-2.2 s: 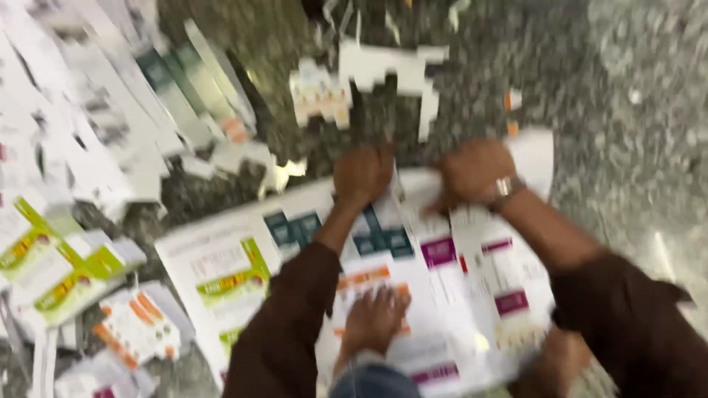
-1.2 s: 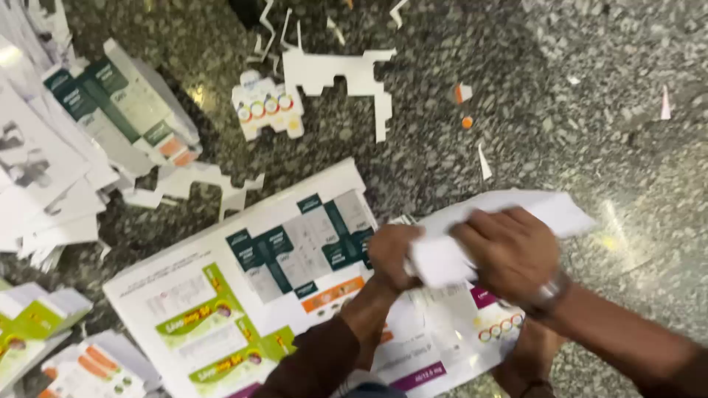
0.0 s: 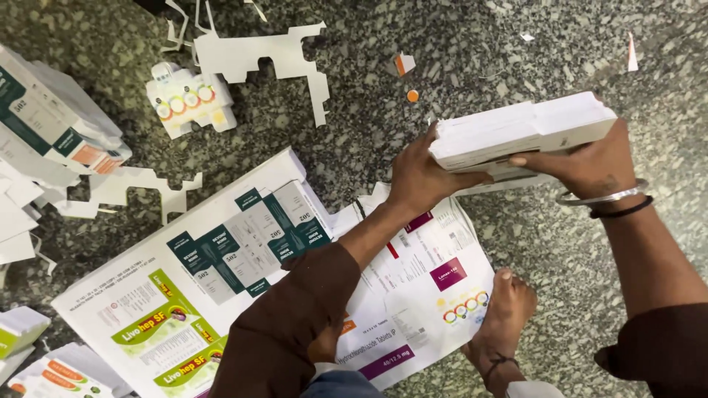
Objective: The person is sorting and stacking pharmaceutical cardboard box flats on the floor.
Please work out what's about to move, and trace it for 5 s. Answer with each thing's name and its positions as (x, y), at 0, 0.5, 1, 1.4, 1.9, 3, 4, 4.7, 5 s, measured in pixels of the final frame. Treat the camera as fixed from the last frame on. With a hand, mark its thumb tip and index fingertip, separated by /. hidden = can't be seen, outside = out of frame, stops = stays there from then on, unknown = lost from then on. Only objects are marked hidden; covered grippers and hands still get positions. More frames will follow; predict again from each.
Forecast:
stack of white carton flats with dark green and red print: (522, 142) (538, 139) (537, 178) (543, 193) (571, 178) (219, 269) (211, 283) (206, 273) (203, 269)
left hand: (487, 183)/(454, 127) (480, 179)/(447, 135) (479, 197)/(443, 164) (490, 200)/(469, 161) (502, 192)/(504, 130) (167, 325)/(121, 273) (149, 334)/(63, 300) (163, 337)/(89, 303) (180, 341)/(81, 309)
right hand: (518, 157)/(546, 115) (444, 164)/(500, 132) (569, 136)/(589, 131) (593, 143)/(596, 168) (578, 203)/(587, 195) (268, 268)/(261, 222) (253, 292)/(249, 252) (239, 239)/(233, 226) (232, 249)/(231, 232)

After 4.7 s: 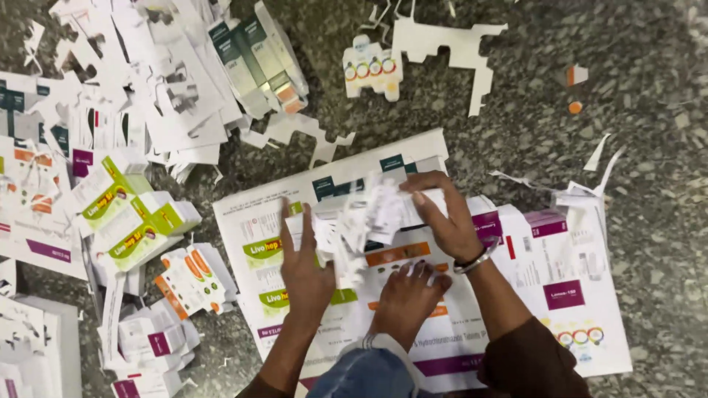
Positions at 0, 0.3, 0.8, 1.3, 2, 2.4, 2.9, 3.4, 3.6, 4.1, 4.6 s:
stack of white carton flats with dark green and red print: (382, 216) (382, 211) (381, 209) (354, 197) (373, 233) (391, 228) (407, 241) (411, 240) (412, 240) (426, 252) (427, 227)
left hand: (327, 253)/(305, 203) (338, 262)/(305, 204) (371, 239)/(337, 213) (309, 234)/(289, 217) (364, 262)/(318, 207) (395, 256)/(353, 212) (425, 276)/(384, 229) (442, 289)/(407, 243) (443, 288)/(405, 242) (457, 289)/(434, 259) (449, 275)/(427, 245)
right hand: (420, 197)/(413, 187) (410, 204)/(411, 191) (405, 201)/(408, 188) (391, 231)/(413, 183) (417, 225)/(401, 210) (423, 241)/(430, 200) (421, 210)/(432, 220) (443, 204)/(455, 224) (436, 201)/(449, 222) (458, 207)/(471, 235) (456, 261)/(457, 218)

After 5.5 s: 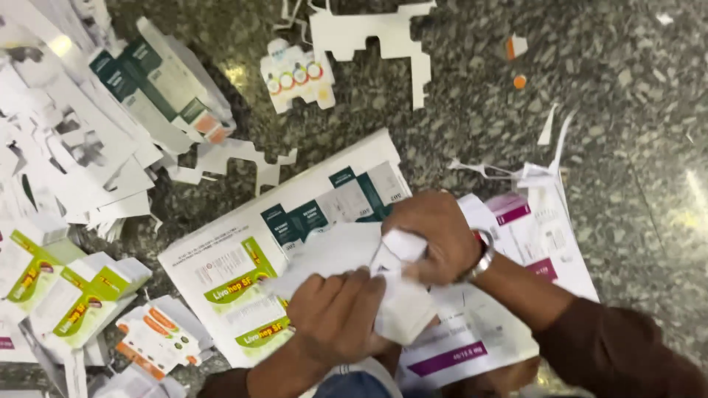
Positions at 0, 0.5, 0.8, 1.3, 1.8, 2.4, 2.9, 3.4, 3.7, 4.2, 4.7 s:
stack of white carton flats with dark green and red print: (365, 265) (360, 276) (357, 273) (352, 257) (348, 277) (350, 267) (336, 246) (338, 268) (339, 267) (332, 264) (339, 253)
bunch of long white cardboard edge strips: hidden hidden hidden hidden hidden hidden hidden hidden hidden (389, 245) (443, 318)
left hand: (404, 305)/(382, 272) (376, 302)/(373, 289) (373, 316)/(370, 291) (382, 314)/(351, 287) (370, 326)/(365, 300) (414, 303)/(357, 279) (398, 299)/(351, 280) (348, 293)/(340, 283) (351, 306)/(349, 296) (345, 297)/(328, 293) (330, 239)/(308, 221)
right hand: (393, 256)/(391, 229) (384, 262)/(394, 250) (374, 271)/(380, 253) (367, 243)/(379, 229) (356, 295)/(354, 254) (364, 244)/(369, 235) (406, 217)/(404, 211) (389, 323)/(356, 254) (390, 285)/(375, 255) (361, 269)/(369, 251) (421, 301)/(441, 292)

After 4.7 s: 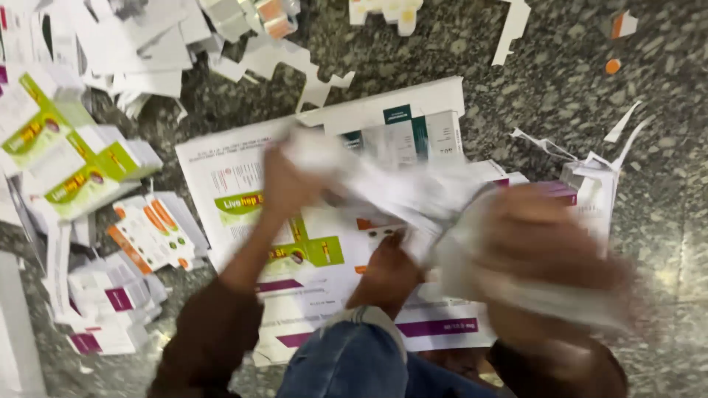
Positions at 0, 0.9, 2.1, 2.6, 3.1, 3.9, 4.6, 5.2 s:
stack of white carton flats with dark green and red print: (371, 188) (362, 186) (418, 188) (413, 232) (356, 249) (377, 194) (382, 183) (383, 182)
bunch of long white cardboard edge strips: (487, 260) (426, 165) hidden hidden hidden hidden hidden hidden
left hand: (352, 179)/(331, 158) (337, 172)/(306, 155) (359, 163)/(376, 168) (349, 189)/(356, 191) (299, 223)/(310, 220) (280, 211)/(287, 174) (383, 186)/(365, 163) (392, 249)/(307, 129)
right hand: (465, 241)/(491, 233) (417, 188)/(423, 135) unknown

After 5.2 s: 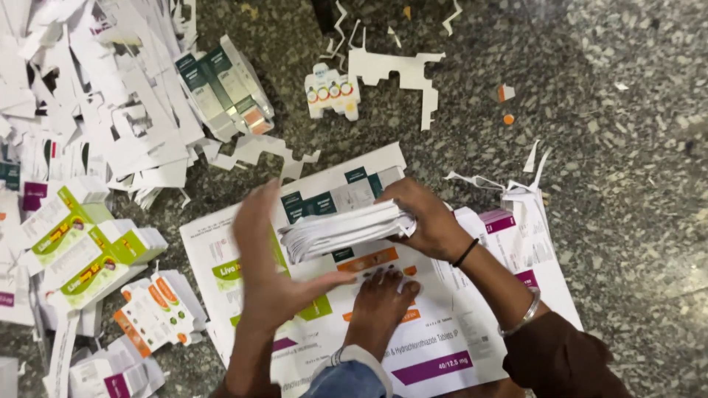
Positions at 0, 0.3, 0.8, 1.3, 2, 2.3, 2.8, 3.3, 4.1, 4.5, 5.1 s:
stack of white carton flats with dark green and red print: (348, 230) (367, 219) (355, 228) (364, 219) (369, 214) (365, 214) (365, 219) (362, 213) (360, 213) (368, 224) (387, 235)
bunch of white and purple cardboard trimmings: hidden hidden (367, 183) (349, 212) (314, 168) (293, 163) (289, 171) (297, 148) (277, 168) (288, 168) (244, 201)
left hand: (354, 278)/(276, 188) (370, 242)/(339, 217) (332, 246)/(310, 223) (354, 250)/(323, 200) (336, 183)/(344, 197) (319, 174)/(338, 196) (315, 185)/(335, 208) (312, 184)/(312, 173) (301, 203)/(298, 191) (308, 215)/(280, 161) (274, 195)/(285, 230)
right hand: (382, 237)/(381, 206) (408, 219)/(414, 166) (406, 249)/(403, 209) (413, 225)/(394, 194) (403, 223)/(398, 194) (402, 221)/(392, 192) (373, 228)/(380, 204) (378, 234)/(366, 196) (373, 236)/(358, 188) (406, 231)/(385, 201) (402, 249)/(408, 210)

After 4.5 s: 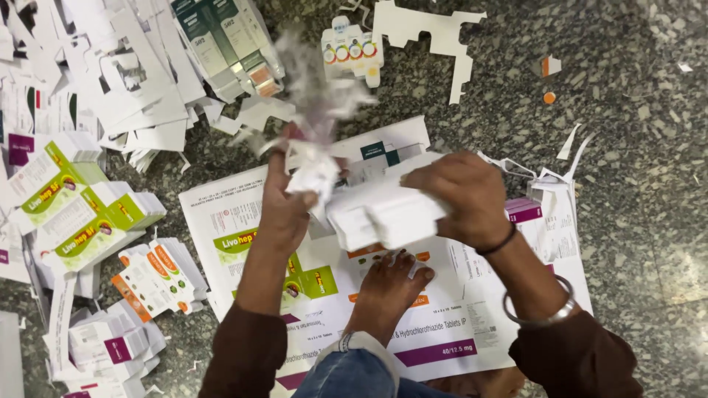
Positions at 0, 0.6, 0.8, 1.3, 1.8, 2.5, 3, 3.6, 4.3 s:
stack of white carton flats with dark green and red print: (387, 205) (408, 219) (401, 211) (410, 207) (430, 194) (410, 203) (400, 207) (412, 205) (375, 204)
bunch of white and purple cardboard trimmings: (312, 138) (262, 178) (264, 200) (269, 191) outside (100, 54) stops
left hand: (323, 191)/(294, 126) (287, 166)/(297, 206) (205, 152)/(218, 192) (241, 153)/(263, 168) outside/(19, 56) (371, 205)/(369, 191) (176, 161)/(180, 135) (381, 242)/(366, 198) (358, 220)/(348, 188)
right hand: (428, 216)/(410, 181) (422, 235)/(434, 193) (416, 240)/(427, 198) (439, 231)/(459, 186) (450, 215)/(466, 187) (419, 225)/(428, 198) (420, 222)/(431, 193) (444, 213)/(451, 155) (447, 182)/(429, 184)

